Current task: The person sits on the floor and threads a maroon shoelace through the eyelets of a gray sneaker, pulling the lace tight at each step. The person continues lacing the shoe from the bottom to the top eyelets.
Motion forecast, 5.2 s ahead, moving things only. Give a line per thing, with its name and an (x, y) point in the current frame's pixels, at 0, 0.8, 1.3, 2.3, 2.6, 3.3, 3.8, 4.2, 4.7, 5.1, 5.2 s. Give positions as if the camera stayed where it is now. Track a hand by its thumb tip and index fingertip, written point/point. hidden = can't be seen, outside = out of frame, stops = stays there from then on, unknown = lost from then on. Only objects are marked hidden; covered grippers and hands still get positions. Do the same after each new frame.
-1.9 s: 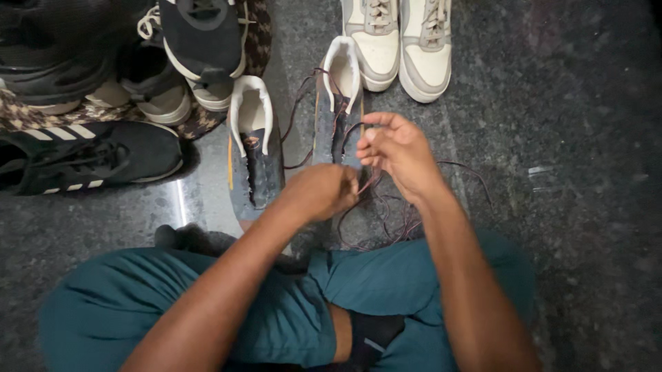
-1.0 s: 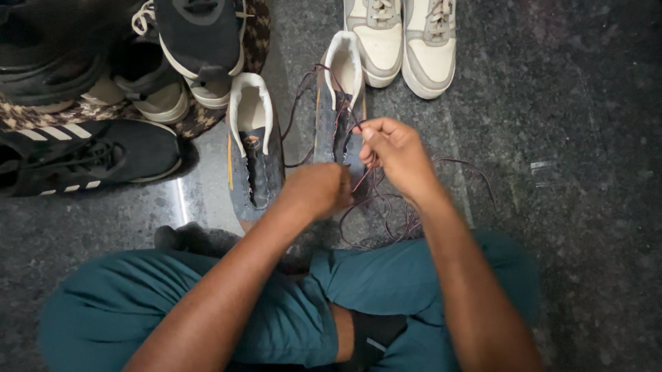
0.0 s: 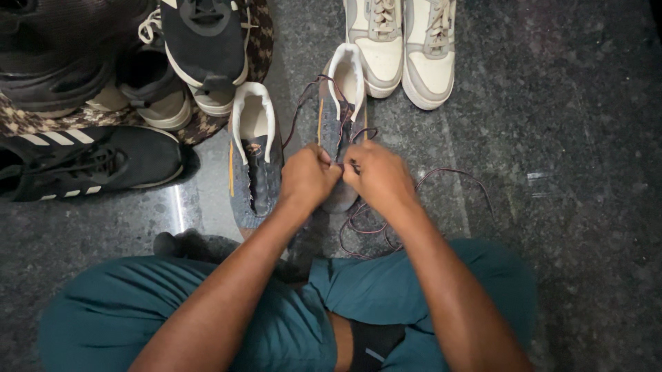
gray sneaker with orange stripes: (341, 127) (341, 127) (342, 128) (343, 126) (343, 125) (324, 123) (326, 126) (340, 122) stops
maroon shoelace: (343, 147) (337, 150) (338, 151) (337, 149) (336, 154) (327, 144) (321, 151) (354, 154) (345, 157) (335, 165) (334, 166)
left hand: (334, 167)/(324, 162) (328, 165)/(326, 163) (329, 164)/(326, 163) (317, 154)/(318, 153) (303, 131)/(304, 132) (305, 156)/(296, 141) (294, 161)/(292, 164) (332, 158)/(336, 160) (331, 168)/(334, 164) (308, 206)/(314, 212) (315, 214)/(324, 220)
right hand: (347, 167)/(350, 163) (344, 167)/(347, 164) (345, 166)/(348, 165) (343, 166)/(344, 153) (355, 164)/(349, 150) (358, 143)/(350, 130) (323, 173)/(319, 156) (386, 162)/(375, 136) (342, 185)/(370, 138) (337, 186)/(370, 146) (337, 185)/(370, 147)

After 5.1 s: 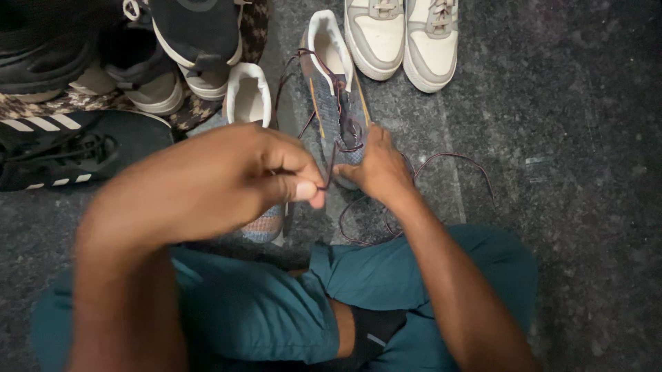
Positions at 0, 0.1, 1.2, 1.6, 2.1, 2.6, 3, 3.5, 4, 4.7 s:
gray sneaker with orange stripes: (337, 101) (337, 102) (334, 100) (334, 99) (335, 102) (334, 103) (337, 102) (321, 104) (327, 100) (323, 98)
maroon shoelace: (338, 148) (338, 148) (343, 144) (341, 140) (339, 138) (333, 145) (338, 146) (329, 142) (325, 125) (323, 129)
left hand: (312, 190)/(317, 197) (321, 198)/(329, 204) (338, 140)/(330, 144) (330, 116)/(337, 133) (337, 113)/(333, 142) (315, 116)/(304, 123) (321, 120)/(334, 94) (328, 122)/(327, 119) (308, 47)/(322, 38) outside
right hand: (338, 171)/(372, 129) (338, 171)/(371, 130) (339, 166)/(373, 122) (336, 167)/(373, 124) (359, 145)/(383, 125) (371, 138)/(381, 117) (365, 143)/(371, 124) (348, 149)/(361, 126) stops

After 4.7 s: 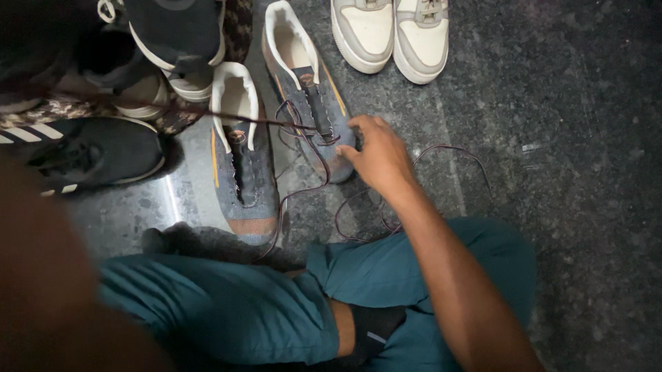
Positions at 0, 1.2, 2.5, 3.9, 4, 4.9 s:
maroon shoelace: (305, 132) (298, 145) (316, 153) (321, 145) stops
left hand: outside (246, 22)/outside (305, 150)/(298, 140) (326, 130)/(321, 120) (321, 118)/(318, 109) (316, 110)/(312, 103)
right hand: (341, 150)/(353, 122) (351, 131)/(353, 114) (311, 195)/(311, 188) (319, 173)/(347, 118) (320, 173)/(348, 117) (331, 149)/(335, 124)

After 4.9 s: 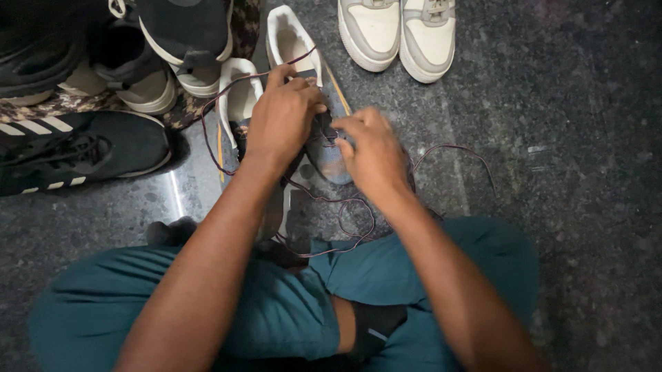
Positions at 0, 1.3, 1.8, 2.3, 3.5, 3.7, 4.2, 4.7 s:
gray sneaker with orange stripes: (312, 97) (314, 99) (318, 98) (318, 102) (316, 96) (316, 97) (311, 93) (307, 83)
maroon shoelace: (327, 141) (314, 153) (312, 153) (320, 132) (315, 136) (319, 141) (288, 180) (303, 167)
left hand: (321, 108)/(318, 101) (323, 110)/(318, 105) (328, 102)/(321, 97) (234, 2)/(257, 28) (264, 86)/(270, 80) (284, 94)/(290, 83) (333, 79)/(343, 72) (326, 74)/(347, 76)
right hand: (335, 147)/(340, 123) (301, 218)/(297, 213) (290, 218)/(302, 206) (356, 155)/(355, 152) (340, 133)/(355, 121) (339, 134)/(354, 122) (345, 132)/(354, 126) (325, 144)/(324, 139)

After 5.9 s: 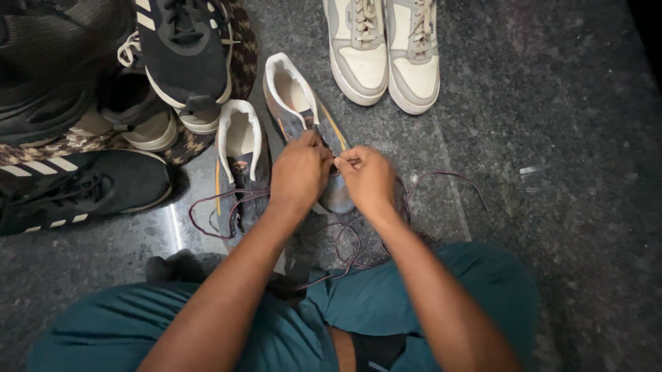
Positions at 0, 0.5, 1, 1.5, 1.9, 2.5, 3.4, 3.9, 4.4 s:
left hand: (330, 160)/(329, 161) (329, 159)/(328, 158) (332, 159)/(330, 158) (329, 162)/(327, 147) (322, 152)/(325, 148) (309, 152)/(323, 146) (312, 154)/(321, 150) (309, 155)/(322, 150) (305, 161)/(322, 160)
right hand: (340, 161)/(344, 157) (354, 165)/(345, 156) (350, 165)/(344, 157) (347, 163)/(344, 158) (369, 144)/(368, 141) (403, 126)/(405, 124) (335, 166)/(342, 150) (331, 165)/(337, 151) (374, 151)/(380, 135)

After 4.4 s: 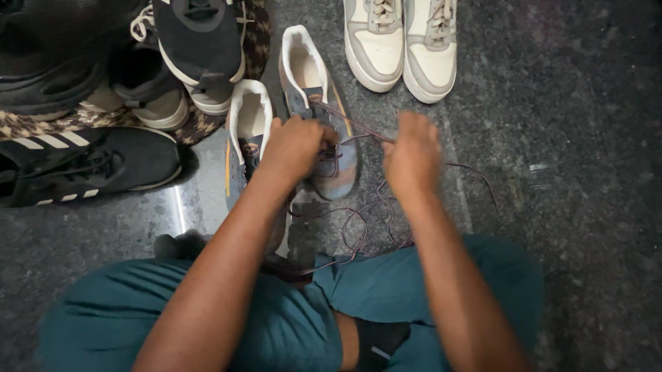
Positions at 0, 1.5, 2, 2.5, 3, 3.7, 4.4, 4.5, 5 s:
maroon shoelace: (337, 151) (335, 156) (333, 154) (333, 157) (328, 154) (328, 156) (345, 152) (345, 152) (349, 174)
left hand: (316, 146)/(332, 146) (407, 263)/(412, 251) (400, 302)/(414, 279) (318, 171)/(307, 155) (296, 153)/(293, 155) (309, 145)/(304, 146) (336, 139)/(343, 146) (347, 154)/(350, 162) (377, 221)/(386, 210)
right hand: (386, 138)/(393, 121) (369, 159)/(377, 153) (391, 149)/(392, 147) (347, 150)/(353, 143) (367, 145)/(374, 147) (492, 108)/(489, 87) (358, 146)/(352, 133) (345, 145)/(337, 139) (604, 110)/(612, 87)

